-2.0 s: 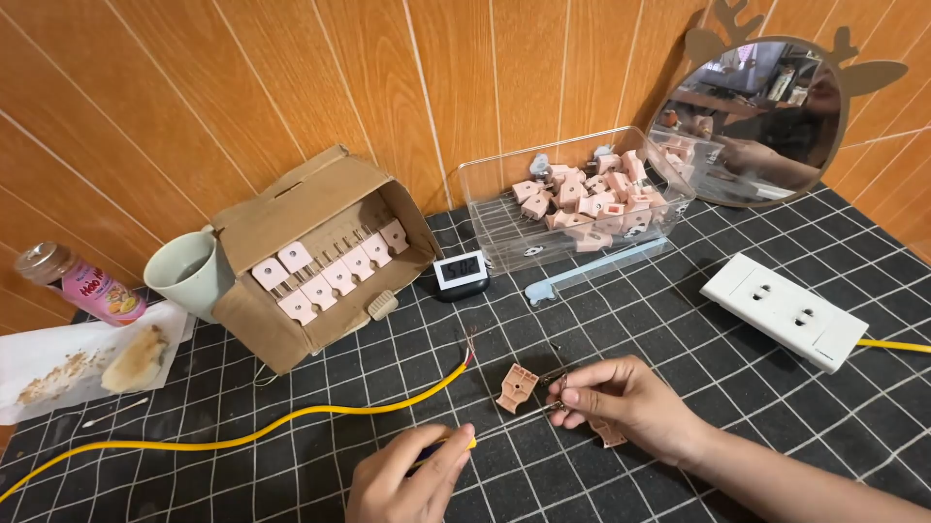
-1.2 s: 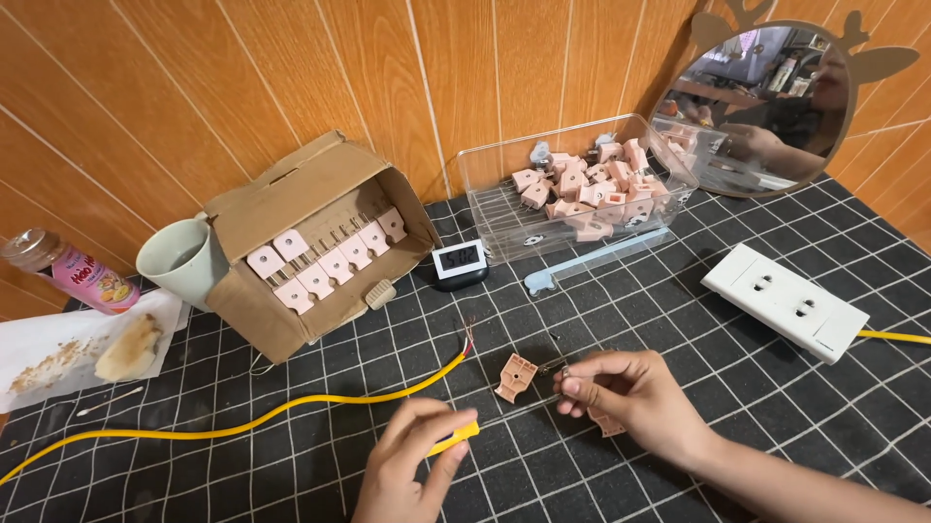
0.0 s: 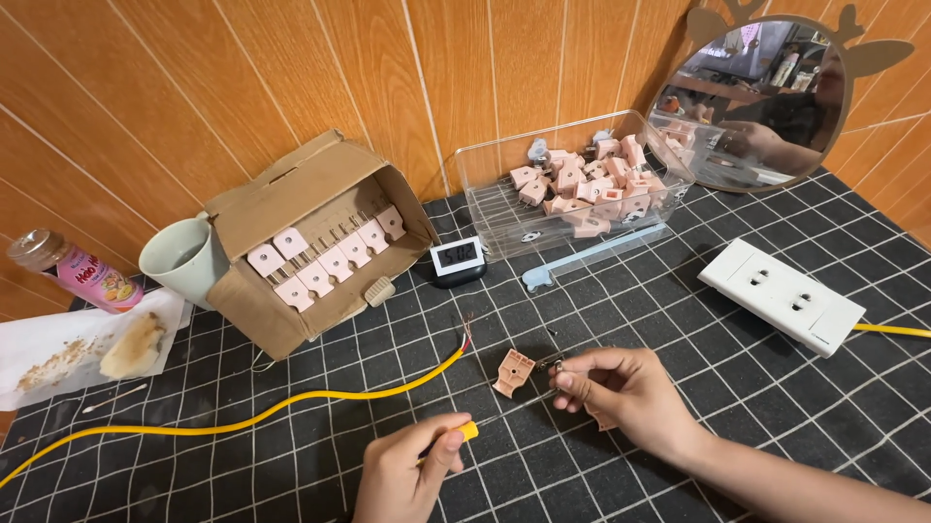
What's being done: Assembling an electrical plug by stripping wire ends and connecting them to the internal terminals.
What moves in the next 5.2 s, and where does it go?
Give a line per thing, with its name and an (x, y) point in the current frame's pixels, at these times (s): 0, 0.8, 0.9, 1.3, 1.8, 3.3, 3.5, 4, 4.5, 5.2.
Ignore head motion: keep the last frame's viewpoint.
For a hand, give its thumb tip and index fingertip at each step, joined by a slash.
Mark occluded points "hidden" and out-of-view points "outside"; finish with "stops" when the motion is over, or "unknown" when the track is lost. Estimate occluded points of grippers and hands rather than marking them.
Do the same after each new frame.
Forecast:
yellow-handled screwdriver: (473, 429) (471, 423) (462, 418) (443, 408) (443, 408) (464, 427) (469, 434) (465, 433) (469, 425) (467, 424)
metal plug prong: (557, 378) (555, 376) (556, 373) (542, 418) stops
metal plug prong: (548, 359) (548, 359) (548, 359) (548, 359) (544, 364) (559, 384) (560, 385) (556, 388) (560, 381) (559, 381)
left hand: (455, 434)/(468, 418) (468, 437)/(466, 407) (455, 430)/(454, 407) (437, 419)/(441, 402) (433, 418)/(442, 401) (463, 438)/(469, 421) (458, 448)/(470, 419) (443, 429)/(460, 413) (454, 437)/(472, 412) (459, 437)/(468, 410)
right hand: (561, 387)/(553, 379) (560, 381)/(552, 378) (561, 380)/(554, 372) (542, 418)/(540, 411) (558, 371)/(553, 364) (561, 390)/(550, 387) (561, 394)/(553, 387) (561, 396)/(550, 389) (562, 388)/(553, 381) (561, 387)/(550, 379)

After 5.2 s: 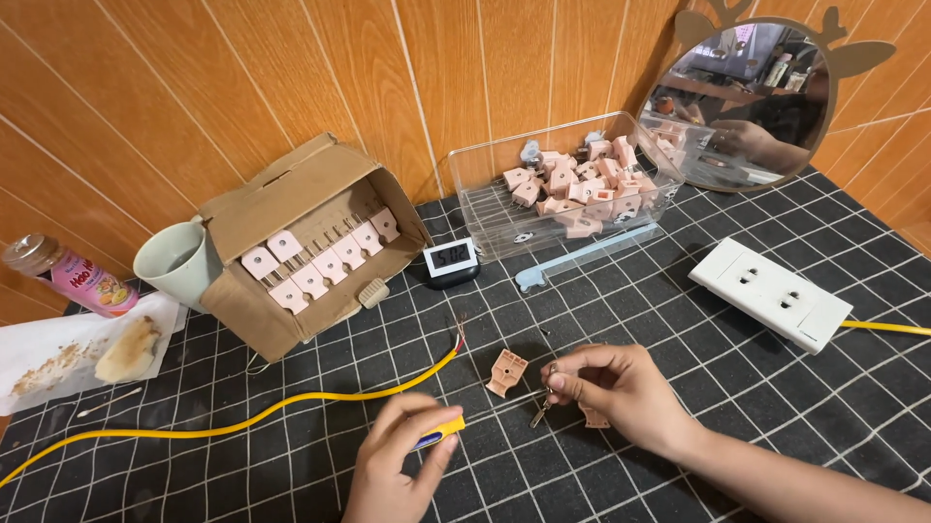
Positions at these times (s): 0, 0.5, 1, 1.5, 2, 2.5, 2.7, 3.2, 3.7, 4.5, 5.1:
yellow-handled screwdriver: (460, 423) (456, 417) (461, 422) (461, 422) (461, 422) (461, 422) (461, 422) (461, 422) (461, 422) (452, 440) (452, 440)
yellow cable with stripped ends: (253, 420) (253, 420) (253, 420) (253, 432) (262, 478) (278, 463) (279, 462) (286, 462) (293, 484) stops
metal plug prong: (551, 379) (553, 369) (553, 367) (553, 367) (543, 396) (537, 424) (538, 425) (540, 422) (542, 413) (547, 396) (545, 402)
left hand: (452, 435)/(461, 409) (453, 426)/(454, 409) (443, 413)/(434, 384) (468, 433)/(445, 389) (458, 450)/(473, 409) (467, 459)/(494, 446) (470, 465)/(498, 453) (465, 467)/(502, 453) (467, 459)/(482, 429) (430, 441)/(447, 432) (427, 430)/(452, 445)
right hand: (553, 385)/(543, 377) (556, 373)/(547, 364) (556, 370)/(547, 362) (556, 370)/(546, 360) (549, 399)/(533, 386) (542, 428)/(527, 421) (541, 431)/(527, 423) (545, 425)/(534, 420) (544, 414)/(531, 412) (549, 394)/(537, 389) (549, 399)/(540, 398)

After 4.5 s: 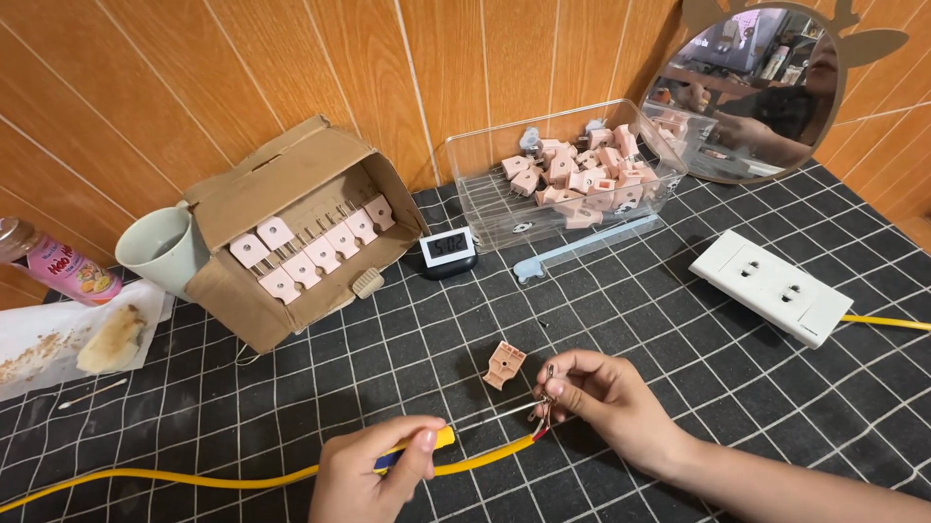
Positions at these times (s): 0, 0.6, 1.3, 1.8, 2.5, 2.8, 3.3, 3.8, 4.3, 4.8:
left hand: (427, 435)/(444, 426) (424, 424)/(449, 439) (447, 448)/(448, 430) (448, 473)/(472, 457) (424, 441)/(434, 430) (422, 435)/(437, 434) (411, 430)/(425, 444) (434, 447)/(431, 434) (452, 460)/(445, 426) (420, 414)/(434, 430)

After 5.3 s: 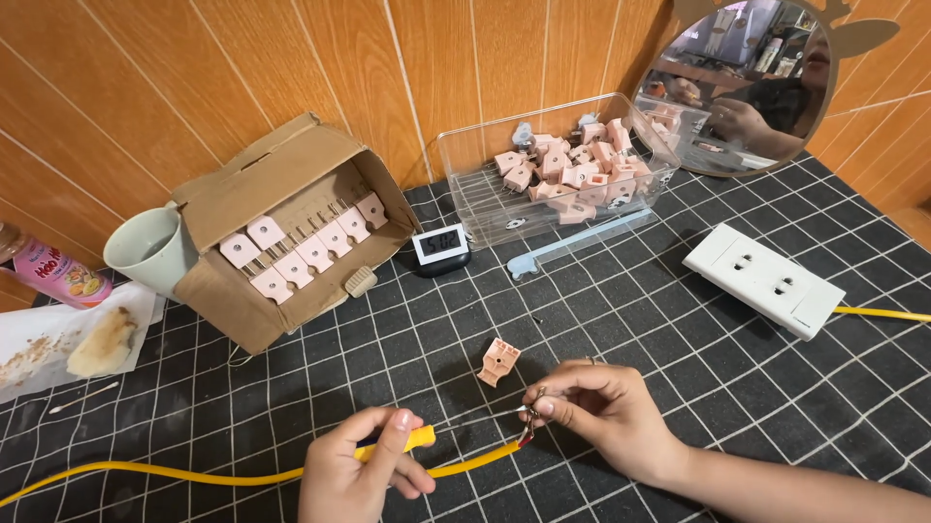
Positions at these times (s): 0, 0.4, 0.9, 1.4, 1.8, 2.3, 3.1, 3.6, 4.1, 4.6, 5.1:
yellow-handled screwdriver: (431, 434) (431, 436) (432, 440) (434, 445) (433, 427) (476, 482) (478, 480) (479, 484) (474, 473) (451, 455) (453, 465)
yellow cable with stripped ends: (279, 477) (278, 476) (283, 473) (278, 477) (278, 478) (277, 481) (279, 471) (281, 472) (279, 470) (262, 448) (269, 463)
metal plug prong: (532, 407) (533, 404) (533, 407) (533, 408) (534, 393) (526, 386) (526, 389) (524, 390) (522, 384) stops
left hand: (407, 409)/(428, 428) (414, 417)/(425, 430) (408, 419)/(423, 452) (418, 440)/(425, 439) (426, 438)/(433, 390) (479, 457)/(468, 459) (473, 449)/(468, 452) (475, 449)/(468, 453) (465, 454)/(465, 449) (446, 436)/(443, 431) (455, 455)/(449, 439)
right hand: (541, 411)/(529, 399) (541, 406)/(530, 394) (541, 411)/(529, 398) (539, 413)/(527, 402) (540, 387)/(528, 381) (545, 393)/(534, 371) (534, 404)/(523, 388) (533, 409)/(524, 384) (533, 426)/(530, 411) (536, 421)/(531, 417) (544, 414)/(523, 389)

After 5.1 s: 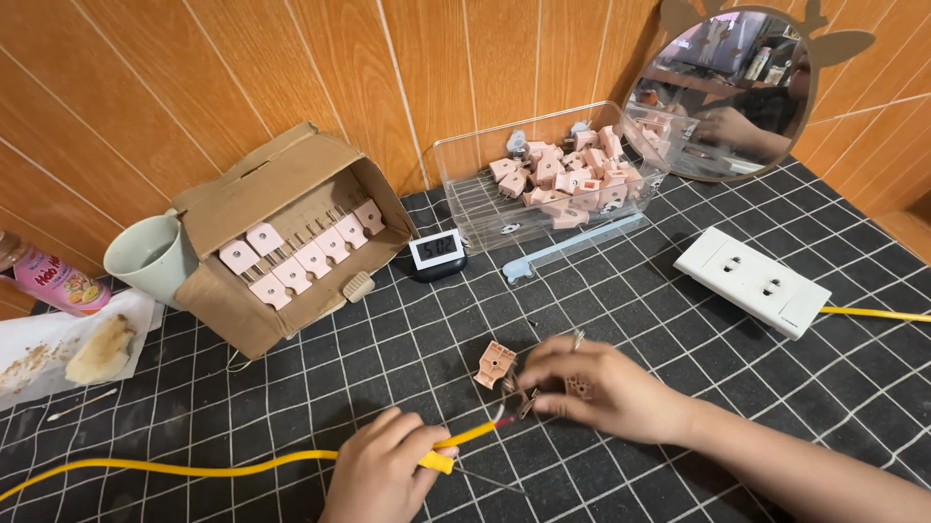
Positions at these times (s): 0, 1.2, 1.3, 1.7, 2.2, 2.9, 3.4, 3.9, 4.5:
yellow-handled screwdriver: (449, 465) (470, 489) (471, 489) (466, 486) (458, 471) (430, 428) (434, 440) (443, 441) (440, 447)
yellow cable with stripped ends: (266, 465) (276, 487) (277, 488) (275, 485) (271, 472) (261, 476) (263, 472) stops
metal plug prong: (524, 405) (526, 397) (527, 397) (525, 401) (531, 396) (532, 383) (529, 389) stops
left hand: (451, 456)/(445, 439) (464, 470)/(460, 472) (468, 468)/(460, 471) (468, 472)/(458, 469) (457, 457)/(450, 452) (421, 443)/(426, 415) (426, 448)/(427, 426) (441, 467)/(440, 414) (438, 456)/(434, 440)
right hand: (537, 412)/(517, 388) (533, 402)/(527, 393) (532, 406)/(524, 401) (532, 404)/(522, 402) (534, 393)/(531, 398) (536, 391)/(524, 380) (536, 396)/(522, 386) stops

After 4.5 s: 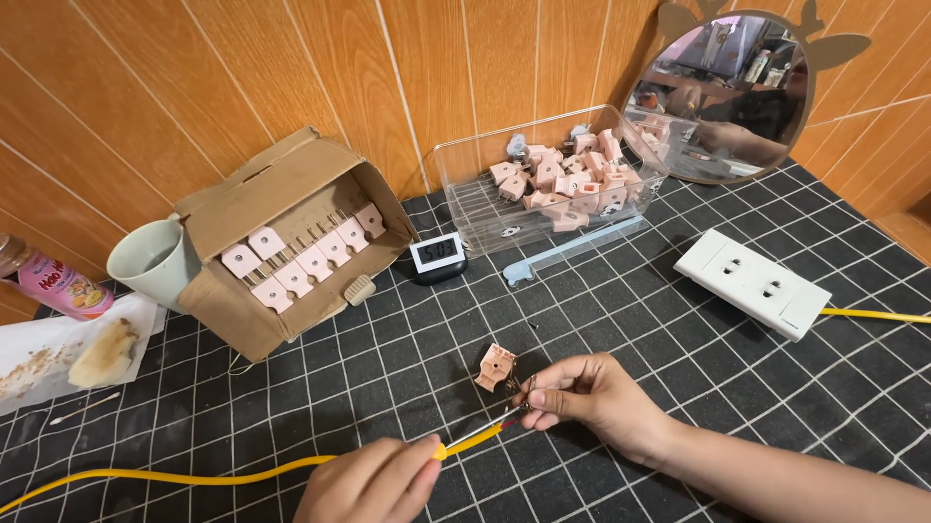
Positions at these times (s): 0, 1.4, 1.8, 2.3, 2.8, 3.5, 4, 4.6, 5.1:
yellow-handled screwdriver: (442, 452) (458, 461) (388, 388) stops
yellow cable with stripped ends: (269, 474) (271, 471) (259, 477) (262, 499) (270, 496) (238, 522) (254, 509) (272, 516) (332, 520)
metal plug prong: (525, 394) (528, 398) (526, 391) (530, 432) (530, 453) (491, 384) (518, 403) (512, 405) (520, 394)
metal plug prong: (512, 379) (518, 380) (513, 383) (524, 421) (521, 426) (479, 369) (502, 404) (499, 400) (502, 392)
pink plug casing half: hidden hidden hidden hidden (583, 395) (534, 382) (512, 408) stops
left hand: (440, 460)/(436, 445) (467, 486)/(462, 481) (388, 399)/(387, 376) (470, 465)/(477, 462) (484, 502)/(479, 480) (468, 460)/(478, 444) (470, 467)/(476, 430) (472, 465)/(474, 433) (465, 465)/(493, 442)
right hand: (531, 402)/(519, 393) (536, 405)/(528, 398) (535, 403)/(524, 392) (537, 431)/(515, 413) (599, 406)/(592, 352) (531, 389)/(513, 386) (508, 434)/(488, 420) (503, 428)/(487, 427) (513, 396)/(485, 390)

